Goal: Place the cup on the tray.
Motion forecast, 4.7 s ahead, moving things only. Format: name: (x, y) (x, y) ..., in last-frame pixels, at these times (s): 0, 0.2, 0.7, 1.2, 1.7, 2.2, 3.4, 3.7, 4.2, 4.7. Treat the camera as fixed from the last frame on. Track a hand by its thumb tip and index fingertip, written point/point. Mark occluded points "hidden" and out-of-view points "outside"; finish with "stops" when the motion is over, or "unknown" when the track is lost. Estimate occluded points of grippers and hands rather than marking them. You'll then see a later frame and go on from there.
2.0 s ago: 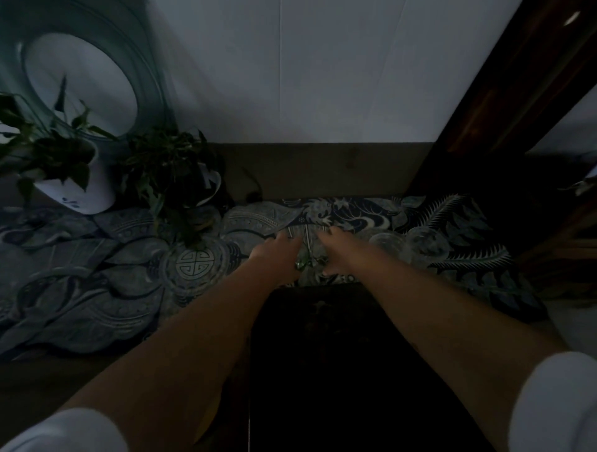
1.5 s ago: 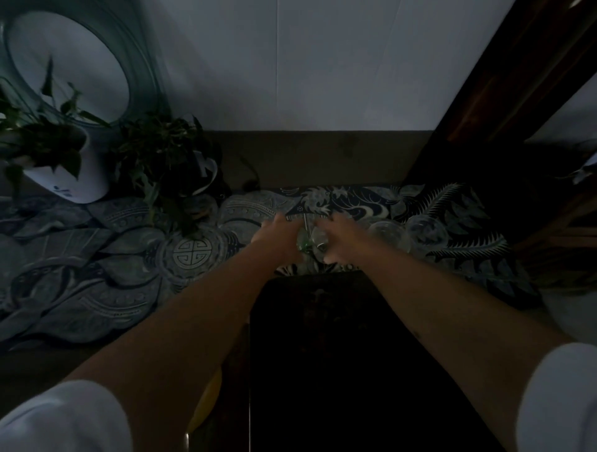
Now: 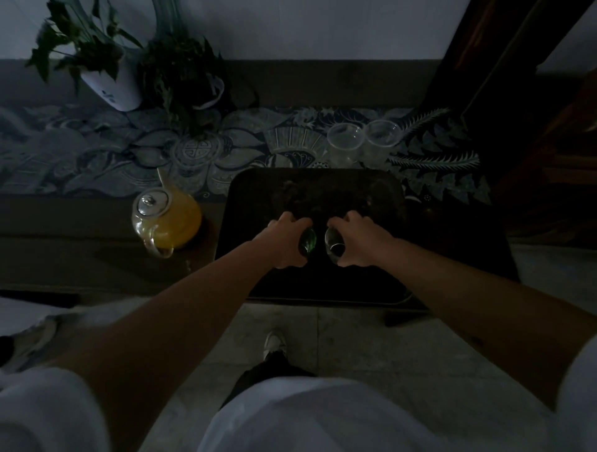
clear ribbed glass: (334, 242) (336, 245) (335, 246) (337, 247) (346, 250) stops
clear plastic cup: (344, 144) (344, 144) (344, 144) (344, 144) (344, 144) (344, 144) (346, 131) (326, 150) (307, 184) (306, 187)
clear plastic cup: (380, 141) (380, 141) (380, 141) (380, 141) (380, 141) (380, 141) (366, 129) (348, 153) (334, 185) (332, 185)
left hand: (305, 263)/(310, 220) (308, 267)/(311, 224) (309, 270)/(310, 222) (308, 272)/(310, 220) (319, 244)/(309, 184) (362, 155)/(356, 116) (345, 145)/(349, 109) (325, 161)/(331, 126) (306, 196)/(313, 162) (307, 206)/(309, 162)
right hand: (340, 264)/(329, 223) (341, 270)/(333, 226) (333, 276)/(334, 226) (333, 275)/(338, 230) (329, 245)/(352, 196) (367, 150)/(386, 130) (367, 146)/(370, 112) (348, 173)/(349, 137) (331, 199)/(334, 162) (328, 206)/(334, 167)

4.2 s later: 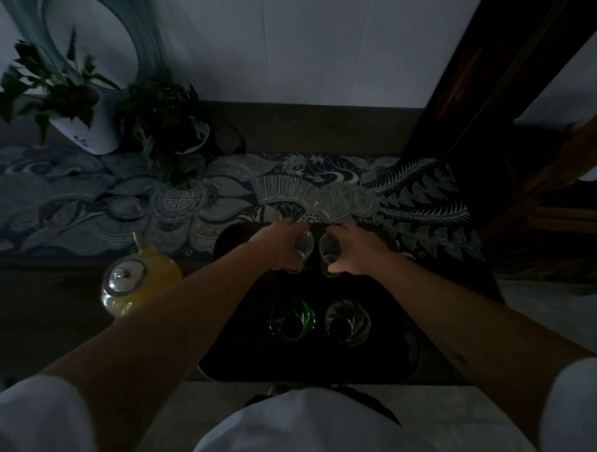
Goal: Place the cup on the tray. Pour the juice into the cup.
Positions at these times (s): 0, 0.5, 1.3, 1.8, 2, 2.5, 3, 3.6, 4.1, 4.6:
clear plastic cup: (300, 248) (299, 250) (284, 252) stops
left hand: (301, 265)/(307, 224) (301, 275)/(302, 224) (302, 270)/(283, 218) (267, 287)/(249, 235) (255, 296)/(234, 242) (225, 330)/(194, 277) (157, 391)/(111, 341) (88, 326)/(68, 280) (117, 301)/(122, 248) (126, 297)/(132, 255)
right hand: (328, 268)/(329, 225) (324, 275)/(329, 229) (321, 279)/(336, 222) (287, 287)/(318, 235) (275, 294)/(304, 238) (248, 310)/(270, 244) (191, 376)/(199, 299) (117, 340)/(144, 318) (113, 308)/(103, 327) (139, 297)/(131, 315)

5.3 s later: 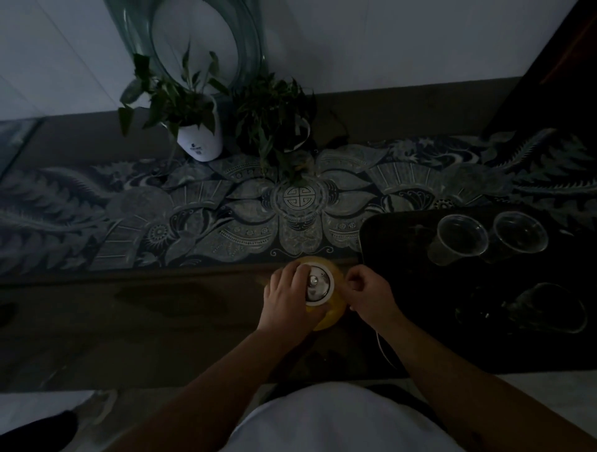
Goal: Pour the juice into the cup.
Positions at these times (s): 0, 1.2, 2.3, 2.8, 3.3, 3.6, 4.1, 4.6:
glass teapot with metal lid: (315, 293) (356, 276) (568, 247) outside (581, 245) (583, 248) (594, 252) outside
left hand: (329, 307)/(308, 265) (371, 287)/(360, 247) outside outside outside/(576, 199) outside/(572, 202) outside/(577, 203) outside/(581, 201)
right hand: (336, 284)/(344, 286) (386, 268)/(421, 282) outside outside outside outside outside outside

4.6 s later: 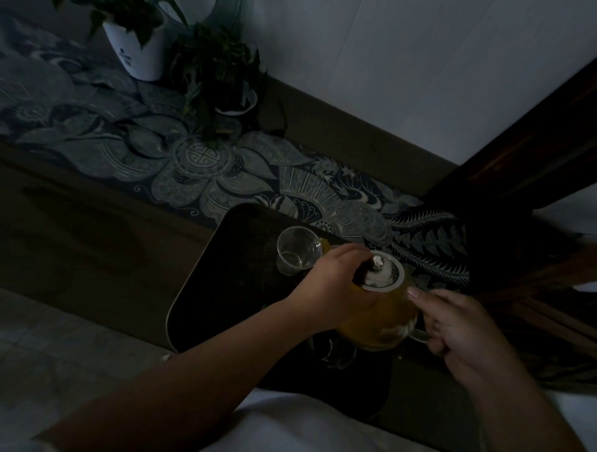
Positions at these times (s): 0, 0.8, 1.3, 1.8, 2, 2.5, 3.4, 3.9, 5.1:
glass teapot with metal lid: (375, 302) (378, 305) (384, 310) (388, 313) (388, 313) (388, 312) (390, 313) (392, 314) (396, 320)
left hand: (382, 291)/(372, 247) (384, 293)/(373, 250) (388, 300)/(376, 255) (391, 302)/(379, 259) (390, 302)/(378, 258) (389, 302)/(378, 259) (389, 301)/(379, 260) (389, 300)/(381, 263) (390, 302)/(383, 263)
right hand: (406, 290)/(417, 309) (409, 293)/(412, 309) (415, 298)/(423, 317) (419, 299)/(421, 316) (418, 300)/(418, 316) (417, 298)/(418, 316) (420, 300)/(435, 325) (424, 303)/(432, 323) (431, 308)/(439, 328)

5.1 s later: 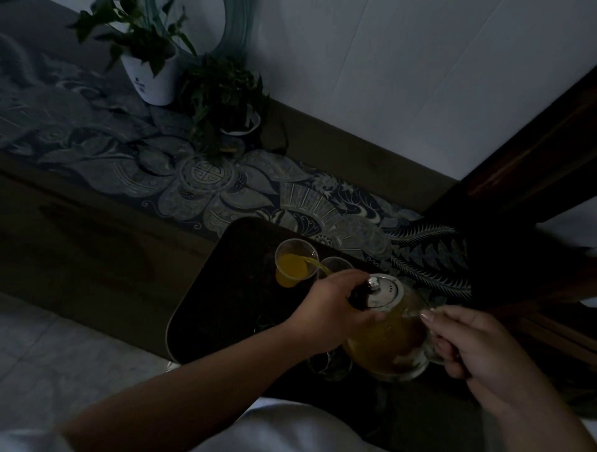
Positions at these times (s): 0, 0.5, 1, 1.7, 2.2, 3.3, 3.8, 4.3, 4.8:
glass teapot with metal lid: (386, 327) (388, 329) (386, 330) (378, 330) (375, 329) (370, 316) (410, 330) (412, 343) (410, 341)
left hand: (380, 310)/(373, 271) (381, 312)/(376, 273) (378, 311)/(375, 275) (373, 311)/(371, 277) (370, 309)/(367, 275) (375, 305)/(376, 256) (415, 317)/(414, 269) (411, 331)/(403, 285) (406, 326)/(395, 283)
right hand: (419, 315)/(427, 335) (420, 314)/(432, 338) (416, 315)/(431, 341) (409, 316)/(420, 342) (406, 316)/(412, 338) (415, 325)/(431, 355) (456, 338)/(471, 367) (450, 343)/(461, 369) (443, 333)/(448, 351)

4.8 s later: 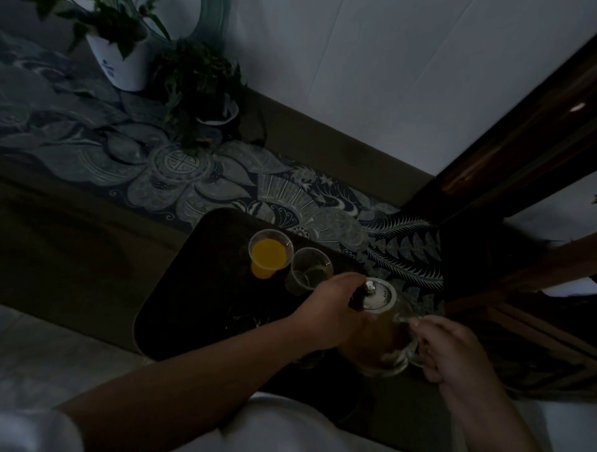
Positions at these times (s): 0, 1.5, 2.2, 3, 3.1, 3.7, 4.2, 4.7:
left hand: (375, 313)/(366, 272) (372, 305)/(372, 282) (370, 308)/(371, 285) stops
right hand: (409, 318)/(412, 334) (404, 305)/(403, 324) (403, 306)/(400, 325) (402, 308)/(400, 326) (402, 308)/(401, 328) (399, 306)/(400, 329) (400, 306)/(397, 328) (400, 309)/(399, 332)

